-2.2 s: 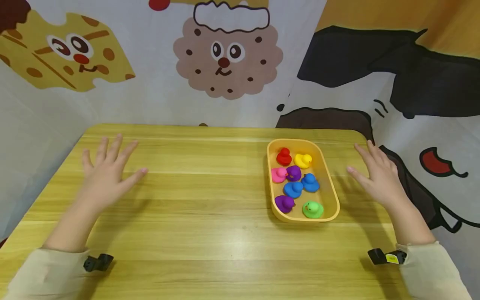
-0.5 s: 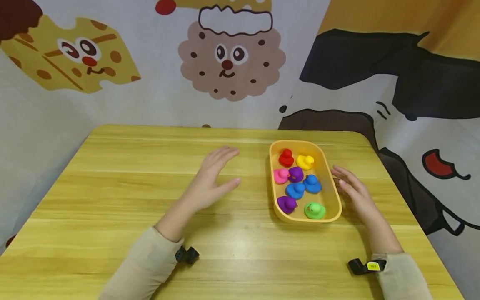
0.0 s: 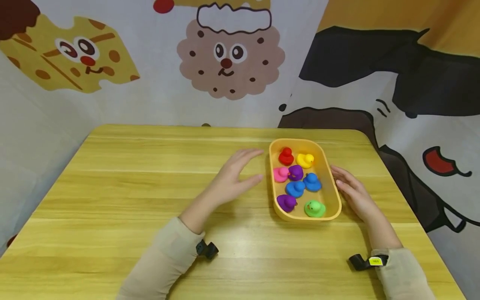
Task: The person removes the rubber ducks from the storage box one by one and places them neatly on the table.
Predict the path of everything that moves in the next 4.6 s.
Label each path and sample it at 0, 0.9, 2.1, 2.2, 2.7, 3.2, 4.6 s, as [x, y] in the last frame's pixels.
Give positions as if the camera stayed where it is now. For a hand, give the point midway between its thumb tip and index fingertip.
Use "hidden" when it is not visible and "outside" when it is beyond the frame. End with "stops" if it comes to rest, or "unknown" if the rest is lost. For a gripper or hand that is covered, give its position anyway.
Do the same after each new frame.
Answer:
blue rubber duck: [295, 189] [295, 189] [295, 189] [295, 189] [296, 189] [297, 188] [295, 171]
left hand: [266, 163] [299, 174] [308, 185] [307, 185] [305, 188] [306, 186] [303, 169]

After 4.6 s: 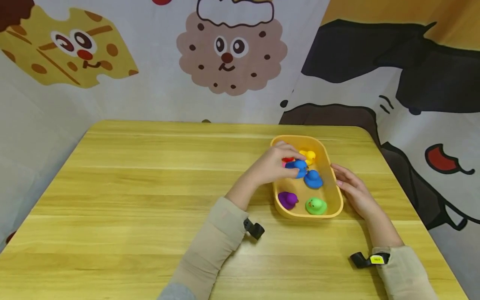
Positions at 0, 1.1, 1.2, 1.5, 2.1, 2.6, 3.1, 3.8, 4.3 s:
blue rubber duck: [297, 169] [267, 153] [265, 153] [260, 153] [251, 154] [249, 157] [246, 161] stops
left hand: [304, 167] [273, 150] [272, 150] [264, 150] [255, 150] [252, 154] [249, 157] stops

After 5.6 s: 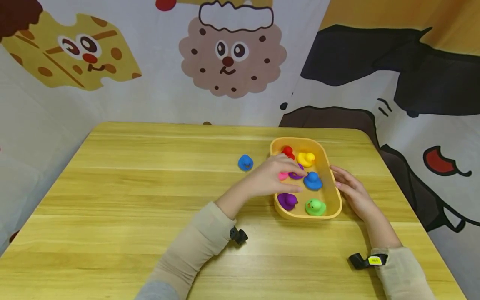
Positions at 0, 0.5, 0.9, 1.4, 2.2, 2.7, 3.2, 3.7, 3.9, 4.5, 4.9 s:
green rubber duck: [315, 208] [315, 208] [315, 208] [315, 208] [316, 208] [319, 202] [316, 189] [302, 175] [295, 171] [269, 161] [251, 157]
left hand: [306, 184] [322, 201] [324, 205] [323, 207] [322, 207] [325, 200] [321, 187] [307, 174] [299, 170] [272, 159] [254, 155]

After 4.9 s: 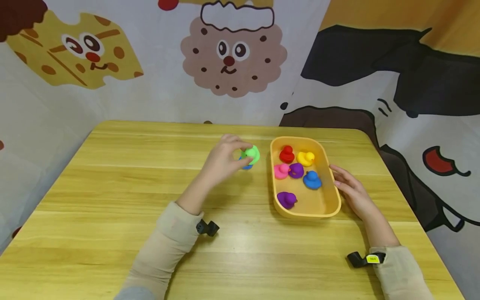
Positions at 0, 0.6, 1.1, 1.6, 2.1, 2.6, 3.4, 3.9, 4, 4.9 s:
green rubber duck: [251, 155] [236, 153] [232, 156] [230, 160] stops
left hand: [254, 153] [238, 151] [234, 153] [233, 156] [232, 159] [234, 156] [279, 173] [297, 191] [298, 194] [296, 201]

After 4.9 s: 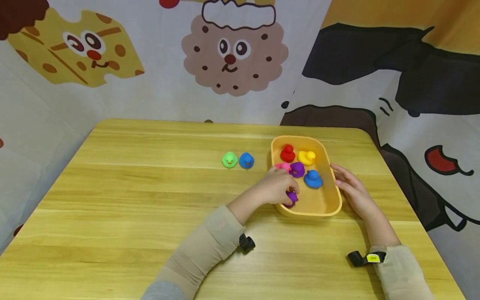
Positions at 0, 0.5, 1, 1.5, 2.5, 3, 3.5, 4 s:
purple rubber duck: [289, 199] [290, 198] [295, 191] [292, 179] [252, 162] [232, 156] [219, 152] [213, 153]
left hand: [297, 200] [298, 197] [303, 191] [301, 180] [257, 160] [236, 156] [223, 151] [215, 152]

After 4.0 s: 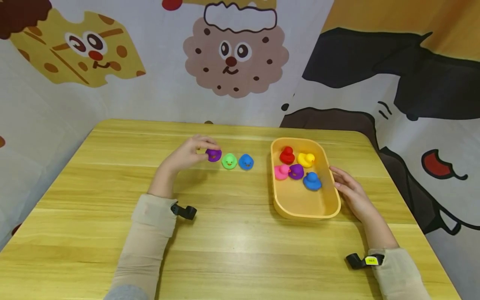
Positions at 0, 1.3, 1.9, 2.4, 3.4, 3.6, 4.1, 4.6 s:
left hand: [215, 153] [214, 160] [214, 158] [223, 151] [269, 163] [281, 168] [307, 178] [317, 175]

